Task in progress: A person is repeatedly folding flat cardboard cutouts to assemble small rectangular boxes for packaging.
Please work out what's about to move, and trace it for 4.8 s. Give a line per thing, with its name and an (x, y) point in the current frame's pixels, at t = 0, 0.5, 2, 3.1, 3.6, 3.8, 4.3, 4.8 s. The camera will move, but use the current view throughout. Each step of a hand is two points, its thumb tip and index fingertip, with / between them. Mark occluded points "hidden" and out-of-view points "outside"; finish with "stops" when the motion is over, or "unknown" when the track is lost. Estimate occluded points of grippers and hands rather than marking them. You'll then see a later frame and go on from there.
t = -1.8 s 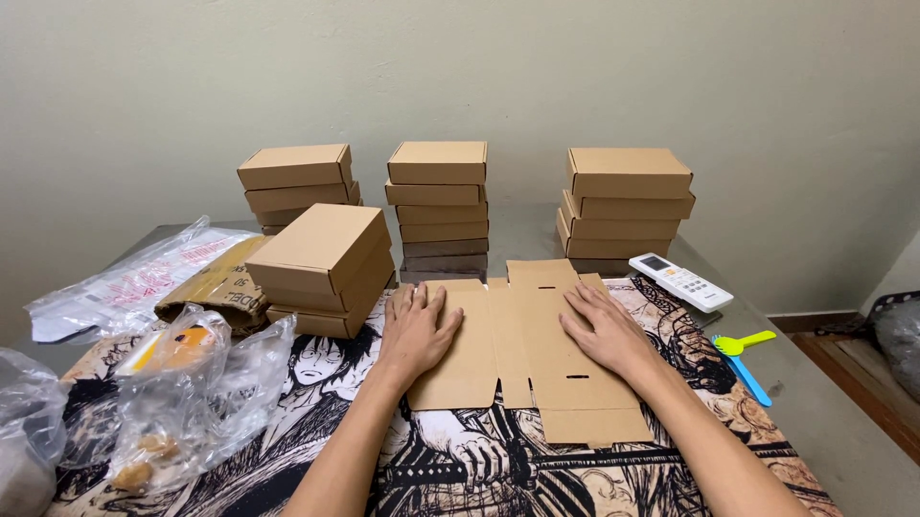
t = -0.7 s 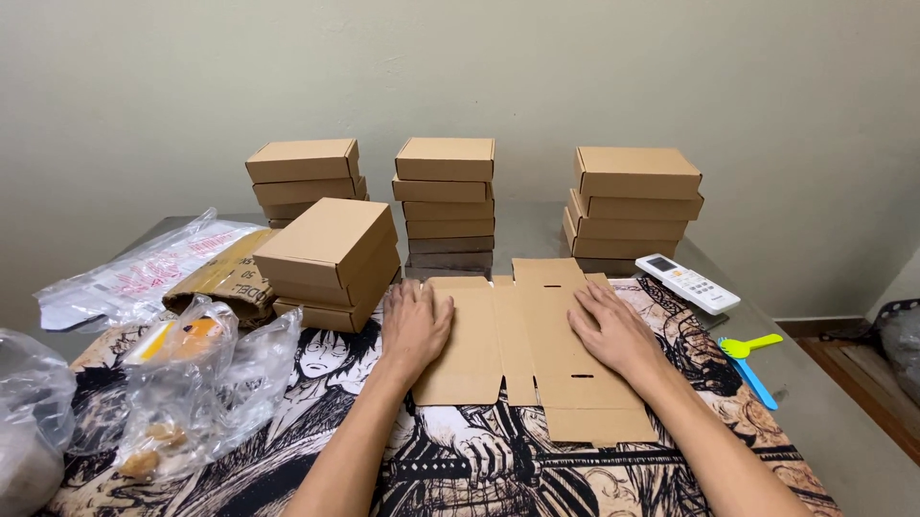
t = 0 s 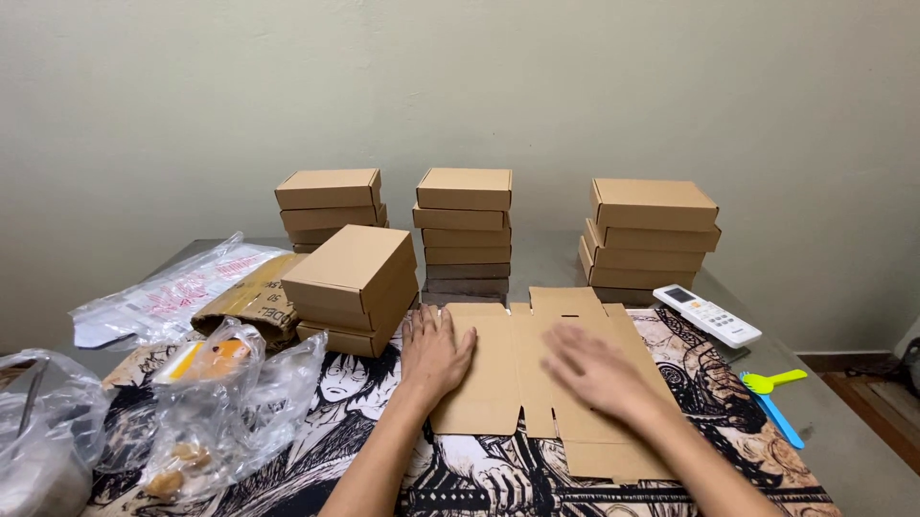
left hand: (474, 327)/(445, 312) (455, 315)/(433, 304) (520, 346)/(500, 318) (535, 369)/(512, 332) (535, 370)/(510, 332) (534, 370)/(510, 334) (485, 358)/(493, 331) (461, 315)/(480, 326)
right hand: (539, 356)/(547, 333) (613, 330)/(633, 330) (611, 417)/(623, 377) (654, 383)/(639, 339) (598, 398)/(583, 364) (662, 381)/(651, 336) (501, 431)/(469, 397) (473, 427)/(442, 419)

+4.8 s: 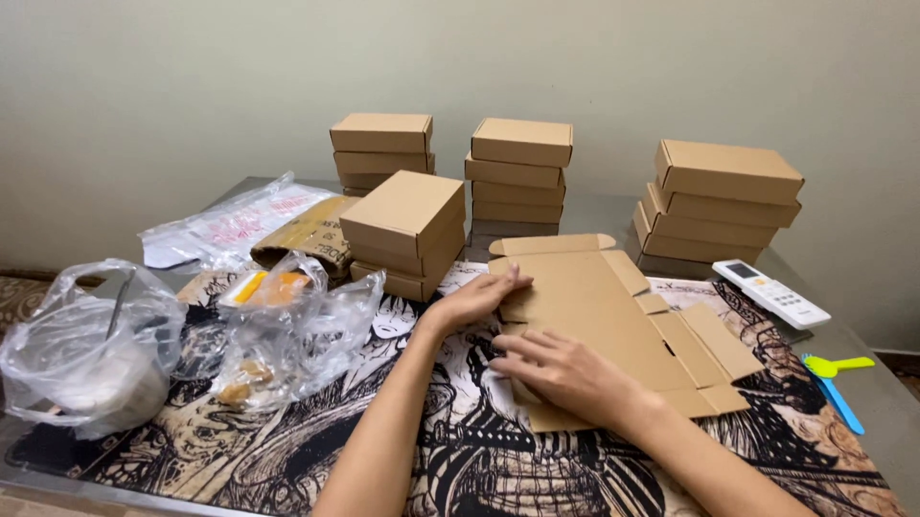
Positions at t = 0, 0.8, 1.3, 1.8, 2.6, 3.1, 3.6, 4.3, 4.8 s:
brown cardboard box cutout: (592, 323) (589, 303) (586, 311) (582, 301) (583, 302) (587, 302) (586, 317) (585, 322) (579, 315)
left hand: (519, 265)/(532, 281) (533, 272)/(532, 294) (540, 285)/(540, 302) (524, 335)/(538, 301) (531, 335)/(541, 300) (525, 330)/(543, 301) (526, 312)/(517, 282) (534, 302)/(535, 308) (504, 298)/(483, 256)
right hand: (522, 375)/(493, 364) (601, 337)/(570, 325) (550, 391)/(543, 308) (587, 377)/(570, 325) (692, 349)/(699, 299) (649, 375)/(641, 359) (601, 399)/(621, 403) (657, 316)/(654, 270) (657, 308)/(683, 272)

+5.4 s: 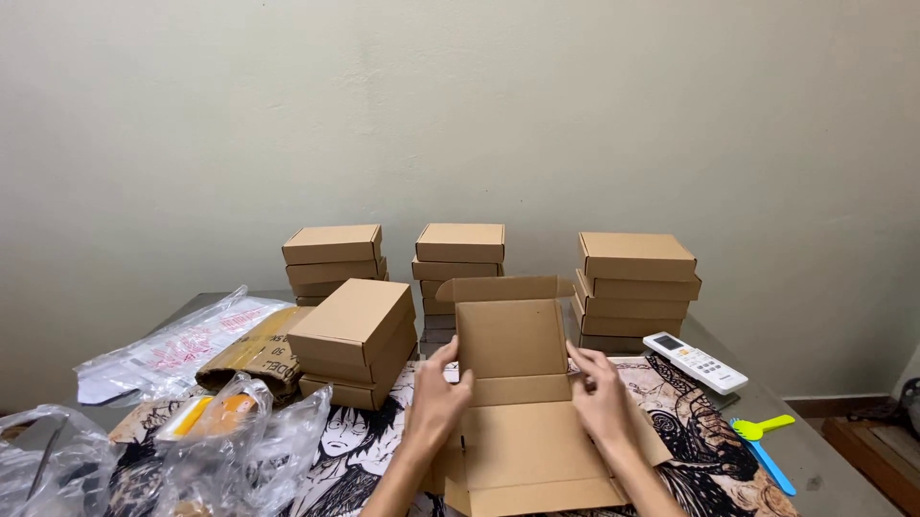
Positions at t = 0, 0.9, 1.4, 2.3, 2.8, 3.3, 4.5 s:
brown cardboard box cutout: (522, 401) (527, 407) (527, 418) (527, 429) (529, 433) (528, 438) (529, 444)
left hand: (466, 377)/(452, 336) (461, 339)/(447, 279) (467, 344)/(450, 288) (447, 337)/(465, 321) (465, 345)/(476, 321) (447, 351)/(473, 344) (466, 376)/(474, 331)
right hand: (579, 385)/(568, 342) (578, 340)/(611, 288) (588, 338)/(591, 301) (601, 328)/(594, 313) (605, 330)/(594, 321) (606, 345)/(585, 334) (586, 347)/(572, 333)

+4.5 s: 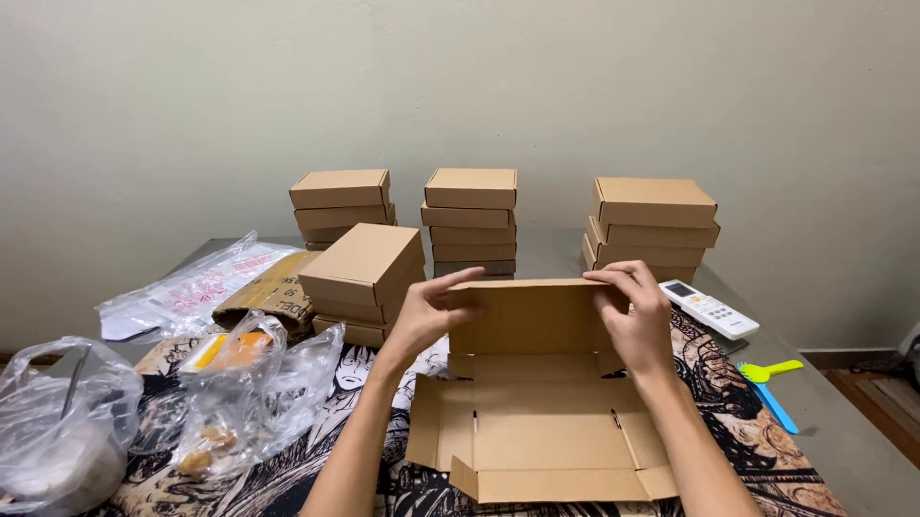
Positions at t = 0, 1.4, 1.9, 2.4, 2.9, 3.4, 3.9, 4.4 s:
brown cardboard box cutout: (538, 385) (562, 301) (614, 305) (591, 293) (565, 272) (549, 266) (540, 286) (535, 297)
left hand: (476, 320)/(484, 275) (485, 313)/(501, 275) (535, 356)/(565, 304) (568, 375)/(543, 290) (583, 356)/(528, 266) (570, 350)/(514, 261) (523, 309)/(493, 277) (520, 303)/(497, 290)
right hand: (598, 293)/(585, 279) (596, 289)/(601, 295) (608, 278)/(607, 282) (611, 278)/(606, 266) (594, 282)/(594, 260) (578, 281)/(581, 253) (590, 284)/(589, 262) (581, 283)/(579, 269)

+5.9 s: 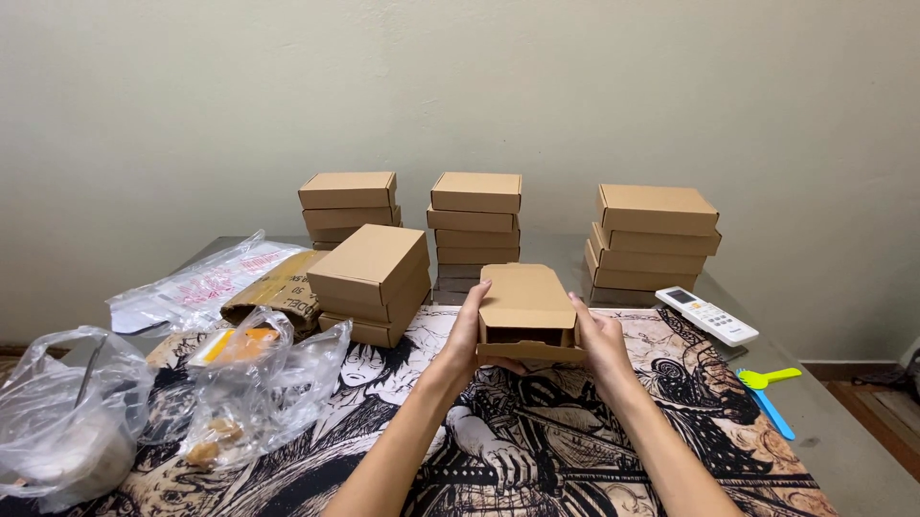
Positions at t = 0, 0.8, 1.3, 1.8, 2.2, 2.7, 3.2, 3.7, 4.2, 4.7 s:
brown cardboard box cutout: (528, 313) (545, 303) (552, 297) (554, 296) (545, 295) (508, 284) (493, 275) (507, 269) stops
left hand: (492, 274)/(497, 297) (506, 274)/(481, 259) (528, 307)/(492, 259) (546, 361)/(499, 268) (541, 336)/(508, 276) (466, 270)/(461, 277) (464, 282)/(452, 284) (491, 296)/(485, 293) (486, 294)/(469, 289) (502, 301)/(475, 289)
right hand: (576, 306)/(566, 318) (582, 290)/(563, 310) (597, 289)/(583, 297) (612, 276)/(601, 266) (585, 284)/(586, 263) (572, 285)/(570, 268) (548, 310)/(563, 269) (552, 303)/(565, 268) (547, 302)/(559, 269) (555, 299)/(566, 274)

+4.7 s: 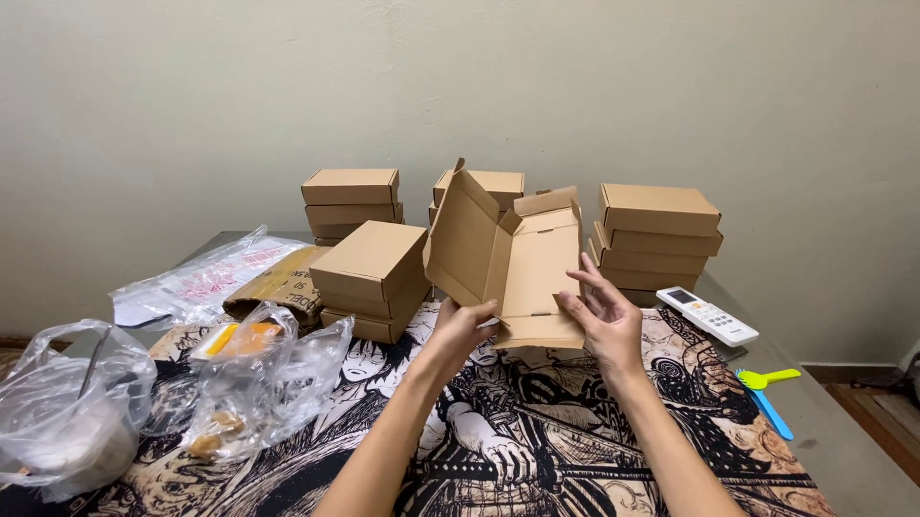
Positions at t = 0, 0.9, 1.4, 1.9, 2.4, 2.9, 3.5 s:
brown cardboard box cutout: (509, 263) (503, 251) (504, 248) (495, 251) (500, 252) (507, 237) (562, 225)
left hand: (505, 297)/(478, 286) (493, 287)/(475, 278) (499, 289)/(478, 275) (485, 288)/(468, 281) (470, 263)/(478, 280) (470, 257)/(482, 278) (507, 289)/(489, 244)
right hand: (559, 296)/(569, 271) (547, 300)/(551, 275) (536, 303)/(533, 280) (553, 327)/(518, 277) (530, 330)/(538, 272) (551, 295)/(576, 255) (539, 300)/(558, 285)

